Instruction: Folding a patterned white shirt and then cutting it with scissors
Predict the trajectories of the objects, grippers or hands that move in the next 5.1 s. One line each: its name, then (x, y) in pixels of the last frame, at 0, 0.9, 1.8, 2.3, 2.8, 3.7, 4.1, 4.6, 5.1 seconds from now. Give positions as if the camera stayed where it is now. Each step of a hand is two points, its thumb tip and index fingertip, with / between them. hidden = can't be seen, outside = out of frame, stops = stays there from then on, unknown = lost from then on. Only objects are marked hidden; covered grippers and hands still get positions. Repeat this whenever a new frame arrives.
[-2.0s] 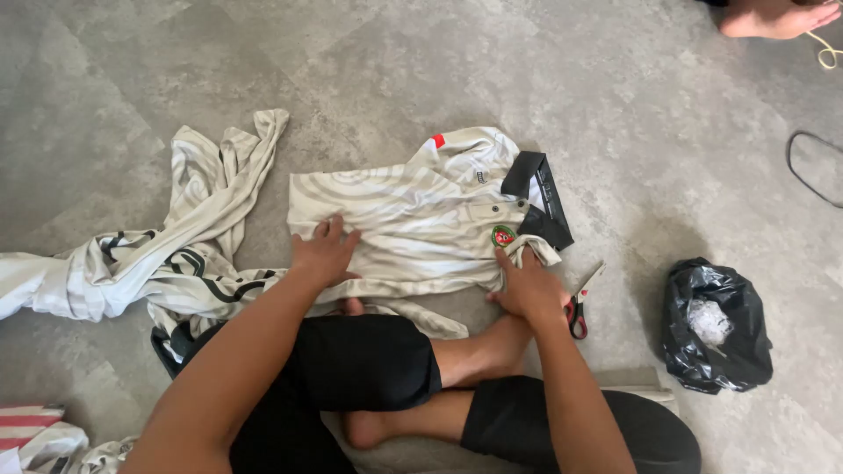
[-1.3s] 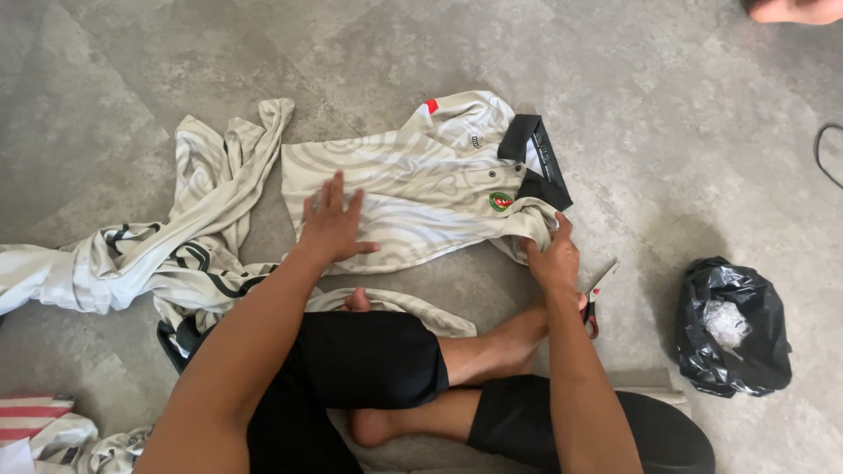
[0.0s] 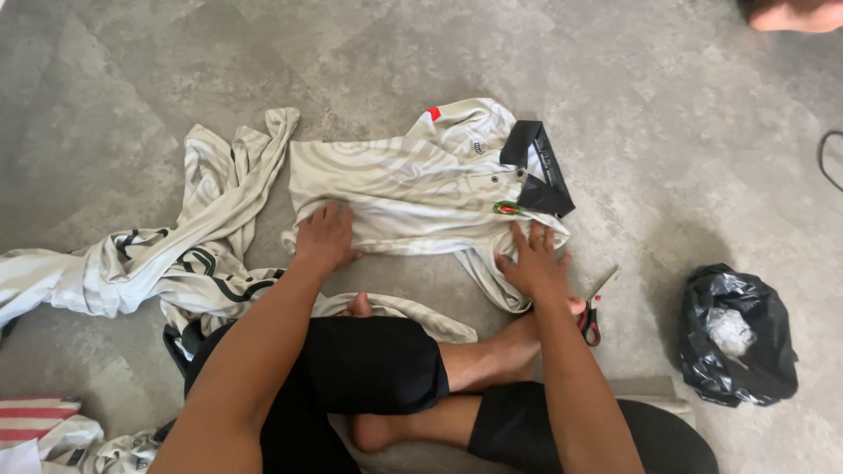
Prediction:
white patterned polo shirt with black collar: (429, 195) (447, 198) (447, 186) (448, 192) (443, 197) (445, 214) (446, 208) stops
left hand: (359, 253)/(345, 213) (318, 248)/(316, 237) (318, 226)/(320, 219) (309, 250)/(309, 240) (308, 238)/(299, 229) (308, 274)/(310, 264) (335, 281)/(322, 248) (314, 261)/(315, 252) (323, 250)/(319, 245)
right hand: (494, 253)/(513, 225) (515, 273)/(517, 269) (492, 261)/(519, 221) (536, 261)/(543, 244) (563, 255)/(564, 239) (537, 268)/(538, 248) (525, 268)/(532, 244) (552, 261)/(549, 239) (544, 283)/(549, 256)

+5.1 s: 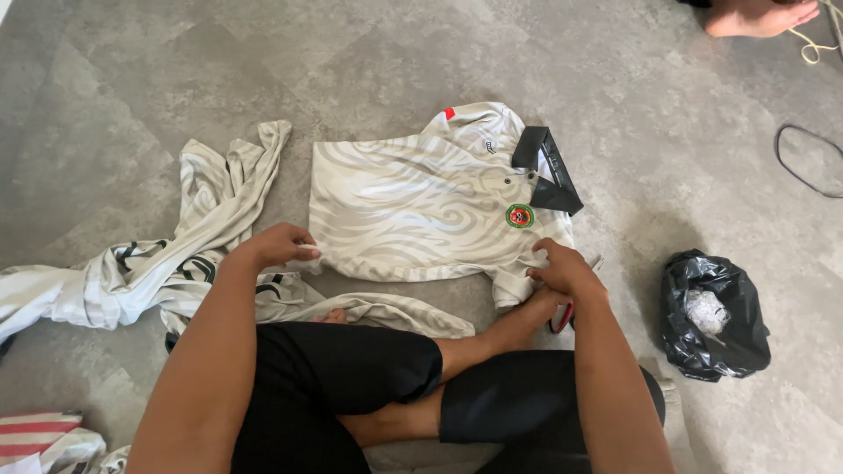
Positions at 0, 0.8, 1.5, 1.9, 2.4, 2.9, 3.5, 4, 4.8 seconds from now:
white patterned polo shirt with black collar: (437, 204) (428, 196) (438, 237) (427, 233) (423, 207) (425, 207) (424, 209) (429, 230) (423, 232)
left hand: (318, 254)/(313, 249) (283, 193)/(272, 196) (311, 238)/(301, 231) (319, 270)/(317, 254) (341, 256)/(307, 206) (341, 258)/(318, 210) (330, 266)/(330, 221) (342, 253)/(320, 225) (321, 230)/(321, 224)
right hand: (531, 275)/(534, 250) (580, 218)/(561, 230) (567, 220)/(559, 213) (537, 224)/(531, 208) (522, 250)/(553, 233) (546, 236)/(561, 226) (540, 250)/(557, 225) (542, 244)/(555, 224) (529, 234)/(520, 220)

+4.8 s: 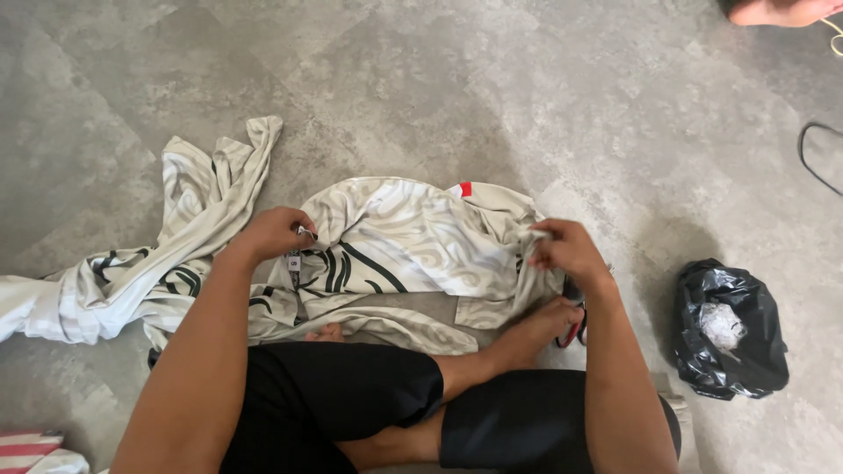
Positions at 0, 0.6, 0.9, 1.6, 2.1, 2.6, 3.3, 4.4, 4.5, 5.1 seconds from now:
white patterned polo shirt with black collar: (424, 244) (422, 244) (422, 245) (429, 248) (426, 185) (434, 185) (444, 180) (448, 190) (446, 191) (442, 197)
left hand: (315, 243)/(315, 234) (322, 236)/(320, 219) (316, 211)/(310, 222) (327, 252)/(320, 245) (324, 188)/(253, 145) (363, 260)/(367, 219) (366, 259)/(367, 244) (361, 253)/(361, 242) (375, 252)/(376, 243) (415, 286)/(425, 278)
right hand: (538, 247)/(529, 230) (548, 221)/(538, 211) (534, 220)/(552, 203) (540, 260)/(528, 236) (560, 193)/(642, 167) (511, 271)/(520, 259) (522, 240)/(555, 215) (544, 228)/(563, 207) (501, 240)/(507, 225) (443, 276)/(445, 265)

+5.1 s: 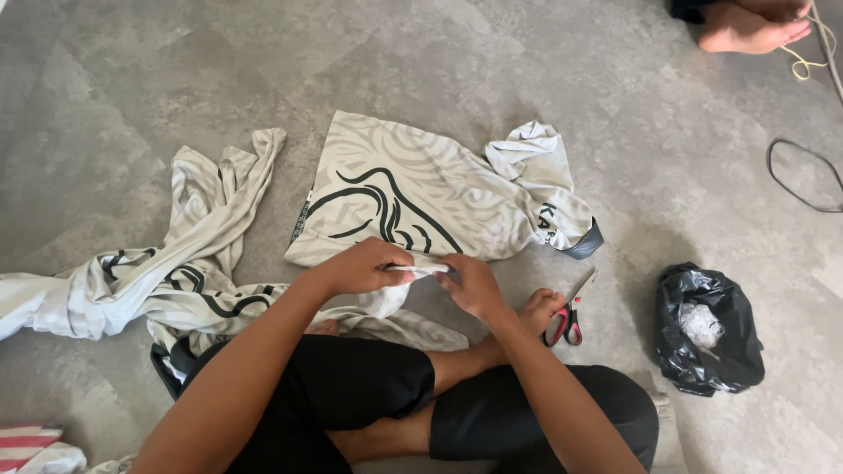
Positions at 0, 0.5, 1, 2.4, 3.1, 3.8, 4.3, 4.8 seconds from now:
white patterned polo shirt with black collar: (435, 200) (436, 202) (440, 206) (430, 231) (440, 230) stops
left hand: (409, 280)/(418, 274) (365, 252)/(377, 244) (349, 245)/(361, 239) (329, 260)/(331, 256) (346, 283)/(351, 255) (334, 277)/(340, 268) (334, 273)/(337, 256) (357, 272)/(346, 265)
right hand: (436, 275)/(438, 265) (469, 258)/(473, 248) (527, 249)/(524, 233) (479, 302)/(489, 303) (494, 303)/(500, 282) (513, 293)/(512, 276) (522, 281)/(531, 274) (519, 287)/(526, 279)

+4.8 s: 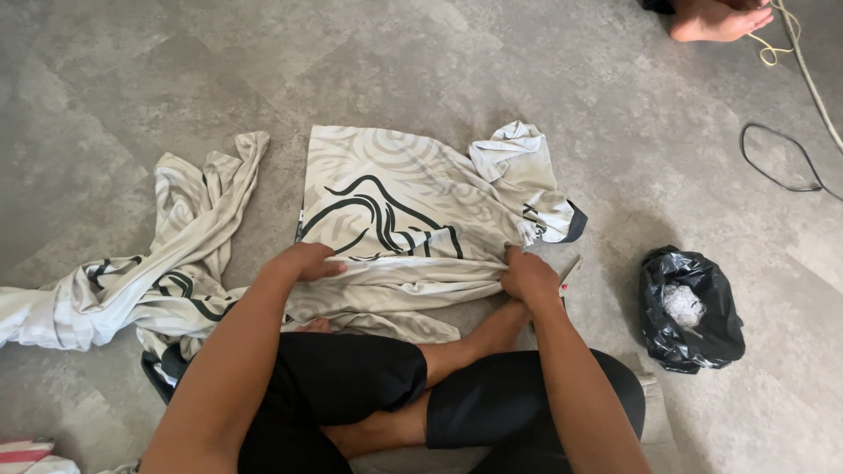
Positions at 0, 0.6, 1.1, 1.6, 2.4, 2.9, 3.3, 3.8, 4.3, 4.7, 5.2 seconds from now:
left hand: (345, 267)/(333, 261) (330, 254)/(324, 249) (332, 263)/(328, 260) (332, 272)/(327, 266) (342, 281)/(337, 275) (332, 285)/(327, 269) (333, 283)/(319, 267) (348, 274)/(357, 234) (348, 272)/(343, 234) (358, 284)/(355, 272) (357, 282)/(358, 258)
right hand: (504, 273)/(511, 265) (520, 257)/(520, 244) (511, 269)/(511, 264) (510, 258)/(512, 251) (505, 264)/(513, 252) (499, 259)/(503, 245) (509, 245)/(534, 240) (519, 240)/(528, 234) (513, 263)/(523, 235) (496, 259)/(515, 242) (505, 252)/(517, 238)

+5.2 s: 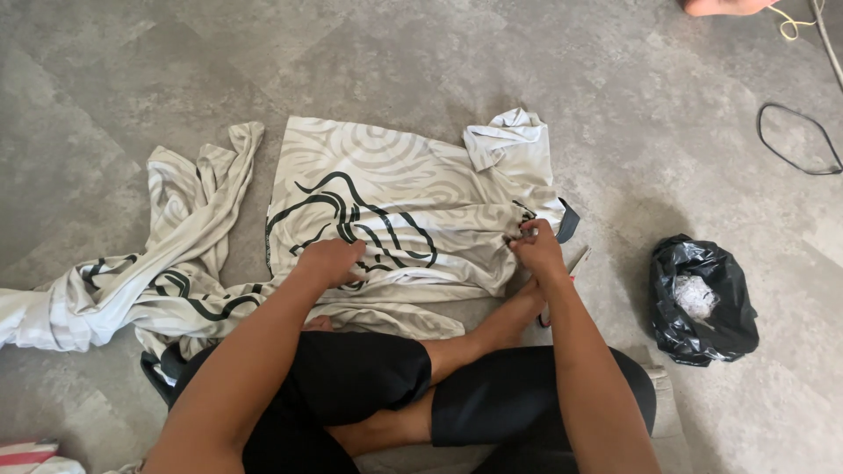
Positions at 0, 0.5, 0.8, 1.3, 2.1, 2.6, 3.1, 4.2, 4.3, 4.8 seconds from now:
left hand: (359, 279)/(360, 254) (362, 293)/(364, 251) (361, 292)/(362, 252) (362, 293)/(361, 252) (357, 290)/(353, 250) (360, 292)/(351, 254) (359, 291)/(350, 253) (361, 311)/(357, 272) (363, 309)/(357, 271) (362, 298)/(355, 273)
right hand: (512, 246)/(523, 231) (501, 250)/(506, 217) (535, 239)/(541, 214) (544, 234)/(546, 216) (550, 233)/(550, 224) (535, 229)/(570, 219) (538, 243)/(590, 230) (548, 250)/(575, 227) (530, 256)/(567, 230) (530, 238)/(566, 225)

